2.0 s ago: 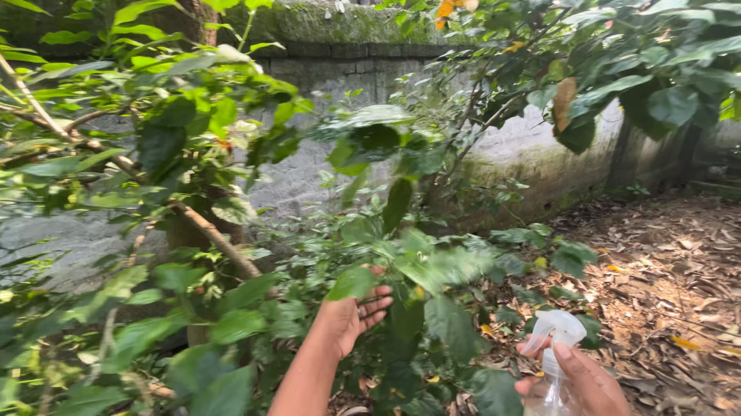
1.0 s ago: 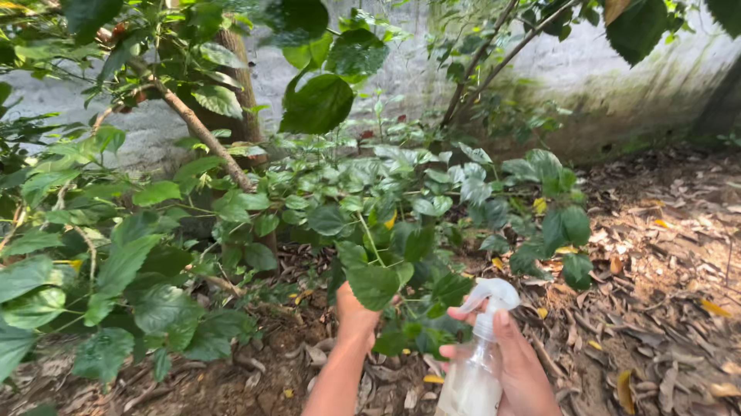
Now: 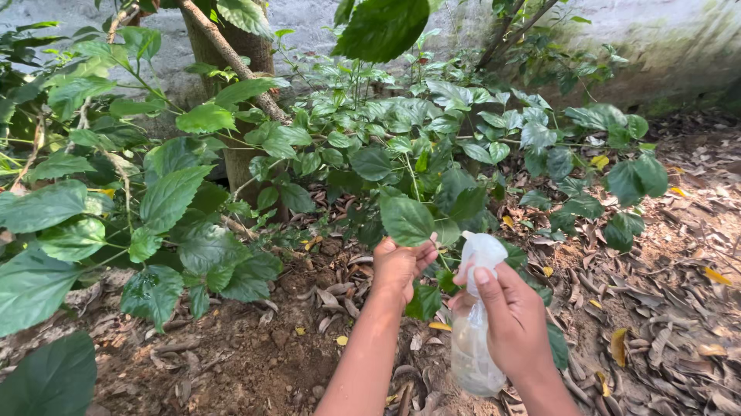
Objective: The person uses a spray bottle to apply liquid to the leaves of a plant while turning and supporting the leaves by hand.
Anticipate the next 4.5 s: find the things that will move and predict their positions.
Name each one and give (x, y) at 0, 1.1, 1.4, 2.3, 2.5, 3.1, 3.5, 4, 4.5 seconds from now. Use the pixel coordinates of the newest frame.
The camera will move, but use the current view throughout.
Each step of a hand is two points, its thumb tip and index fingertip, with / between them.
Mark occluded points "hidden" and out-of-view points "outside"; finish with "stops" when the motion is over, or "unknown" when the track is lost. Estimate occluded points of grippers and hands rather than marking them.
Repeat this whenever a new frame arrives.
clear spray bottle: (478, 318) (478, 313) (475, 311) (469, 304) (479, 300) (494, 297) (503, 286) (475, 286) (463, 271)
leafy branch with bright green tip leaves: (426, 231) (425, 237) (425, 236) (424, 238) (425, 238) (417, 240) (419, 241) (415, 242) (416, 236)
left hand: (425, 239)/(423, 232) (422, 241)/(421, 238) (421, 242)/(421, 237) (425, 239)/(427, 234) (427, 240)/(427, 233) (423, 245)/(417, 231) (422, 246)/(415, 234) (420, 248)/(402, 222) (417, 249)/(403, 220)
right hand: (484, 272)/(462, 269) (456, 290)/(454, 254) (461, 287)/(458, 270) (449, 282)/(448, 263) (464, 277)/(464, 246) (478, 272)/(478, 252) (492, 256)/(492, 242) (456, 256)/(457, 225) (439, 242)/(437, 222)

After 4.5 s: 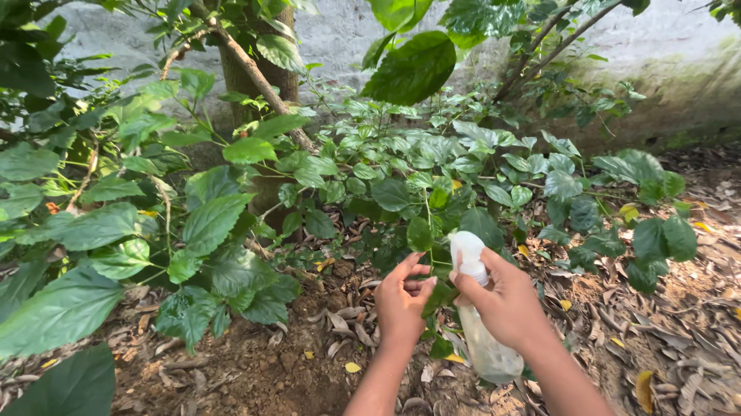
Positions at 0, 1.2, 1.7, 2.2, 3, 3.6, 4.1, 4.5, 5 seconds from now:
clear spray bottle: (482, 310) (496, 273) (493, 265) (470, 254) (454, 232) (566, 328) (592, 373) (603, 358) (614, 365)
leafy branch with bright green tip leaves: (433, 268) (433, 261) (432, 259) (432, 254) (426, 257) (441, 261) (454, 259) (453, 262) (454, 266)
left hand: (433, 282)/(420, 251) (434, 281)/(421, 252) (433, 275)/(421, 244) (433, 275)/(419, 248) (431, 276)/(418, 248) (439, 265)/(435, 264) (455, 263)/(456, 256) (448, 265)/(441, 265) (452, 267)/(449, 263)
right hand: (458, 278)/(455, 256) (487, 235)/(482, 229) (478, 232)/(474, 226) (442, 230)/(442, 220) (431, 209)/(429, 200) (543, 295)/(531, 272) (560, 338)/(551, 324) (578, 323)/(567, 310) (600, 323)/(592, 315)

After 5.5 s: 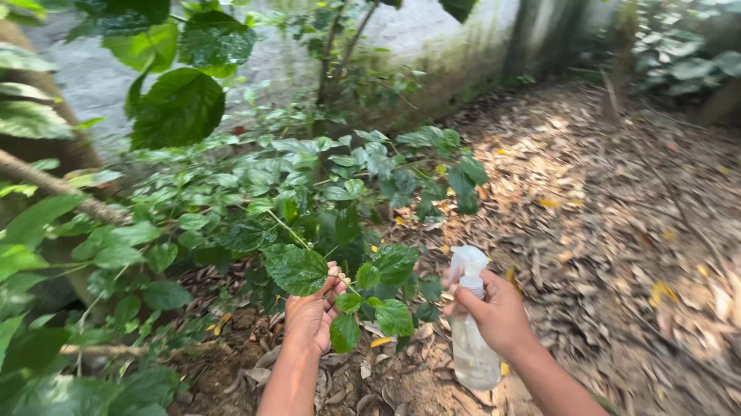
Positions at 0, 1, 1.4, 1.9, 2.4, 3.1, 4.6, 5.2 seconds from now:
clear spray bottle: (472, 320) (474, 339) (477, 337) (485, 335) (444, 314) (447, 325) (443, 351) (453, 351)
leafy branch with bright green tip leaves: (336, 272) (344, 260) (352, 261) (350, 259) (350, 260) (343, 254) (344, 257) (348, 242)
left hand: (331, 276)/(332, 269) (331, 260)/(328, 265) (330, 261)/(327, 265) (329, 260)/(326, 267) (332, 260)/(328, 267) (332, 258)/(330, 258) (332, 254)/(329, 255) (321, 234)/(323, 235)
right hand: (458, 289)/(450, 278) (450, 317)/(442, 305) (457, 313)/(443, 295) (466, 309)/(455, 300) (424, 290)/(418, 280) (423, 307)/(411, 298) (419, 340)/(413, 325) (426, 331)/(419, 320)

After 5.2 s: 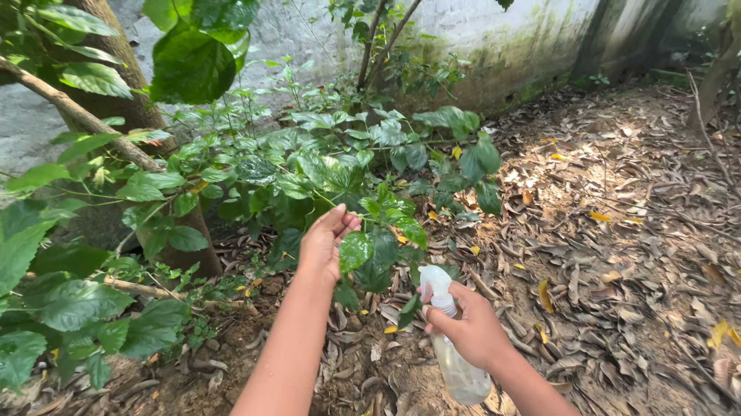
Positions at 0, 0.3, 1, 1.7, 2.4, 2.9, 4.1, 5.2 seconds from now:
clear spray bottle: (453, 335) (450, 330) (467, 321) (542, 326) (523, 308) (475, 275) (423, 284) (432, 284)
leafy branch with bright green tip leaves: (352, 210) (329, 197) (251, 229) stops
leafy branch with dark green leaves: hidden hidden (390, 266) (394, 260) (417, 228) (384, 266) (363, 293) (373, 303)
left hand: (341, 208)/(344, 210) (298, 195)/(310, 193) (312, 276)/(316, 276) (356, 243)/(365, 241) (405, 227)/(402, 227) (376, 267)/(365, 253) (353, 296)/(354, 280) (356, 290)/(347, 276)
right hand: (427, 312)/(423, 301) (425, 305)/(421, 294) (447, 290)/(440, 280) (531, 291)/(521, 281) (513, 290)/(506, 282) (453, 253)/(445, 246) (386, 274)/(380, 270) (404, 276)/(394, 278)

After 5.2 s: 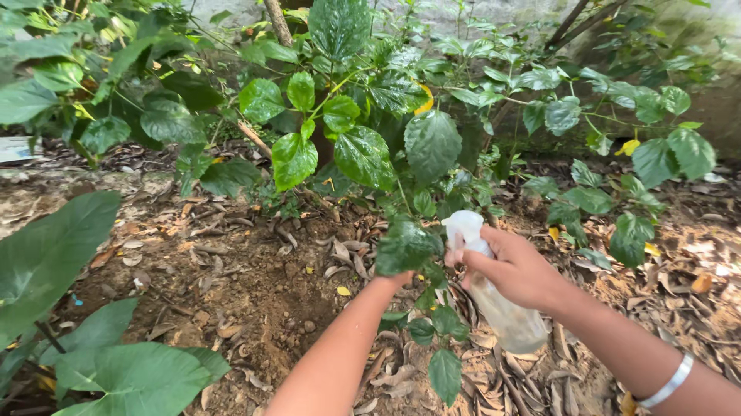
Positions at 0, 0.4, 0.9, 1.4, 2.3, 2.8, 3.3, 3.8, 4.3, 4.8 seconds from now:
clear spray bottle: (493, 284) (487, 291) (460, 280) (478, 272) (464, 257) (467, 280) (450, 290) (450, 297) (497, 317) (490, 316)
leafy branch with dark green leaves: (424, 266) (419, 275) (411, 276) (411, 273) (405, 263) (401, 265) (393, 258) (397, 259) (392, 268) (369, 266)
left hand: (422, 248)/(422, 231) (417, 265)/(415, 250) (417, 271)/(415, 253) (419, 259)/(417, 243) (417, 271)/(418, 265) (411, 268)/(413, 260) (401, 267)/(400, 259) (399, 273)/(406, 260) (400, 271)/(405, 261) (385, 272)/(389, 263)
right hand: (467, 257)/(457, 253) (456, 265)/(445, 260) (431, 257)/(426, 259) (457, 242)/(450, 239) (442, 226)/(439, 224) (442, 254)/(440, 246) (424, 268)/(418, 261) (431, 270)/(427, 266) (475, 282)/(472, 275) (467, 286)/(466, 274)

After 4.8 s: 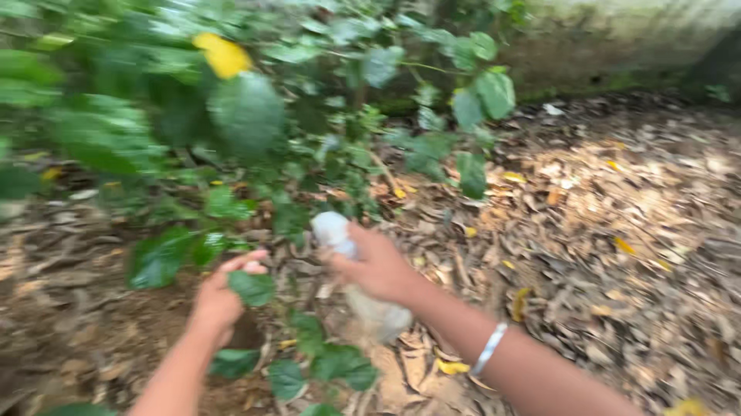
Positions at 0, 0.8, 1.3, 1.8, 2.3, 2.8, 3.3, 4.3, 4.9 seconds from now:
clear spray bottle: (361, 280) (369, 256) (359, 245) (368, 277) (378, 296) (389, 312) (388, 311) (402, 311) (410, 294)
leafy branch with dark green leaves: (237, 266) (267, 259) (261, 263) (271, 256) (290, 240) (302, 230) (307, 226) (302, 230) (287, 247)
left hand: (257, 266)/(262, 256) (279, 267)/(282, 256) (271, 269)/(279, 258) (281, 266)/(288, 254) (298, 253)/(305, 238) (302, 237)/(307, 236) (308, 234)/(311, 229) (306, 237)/(309, 229) (297, 259)/(298, 244)
right hand: (331, 257)/(332, 245) (337, 228)/(333, 223) (331, 215)/(332, 214) (332, 254)/(328, 252) (344, 277)/(344, 273) (356, 293)/(348, 281) (358, 290)/(358, 287) (373, 291)/(373, 290) (384, 271)/(379, 267)

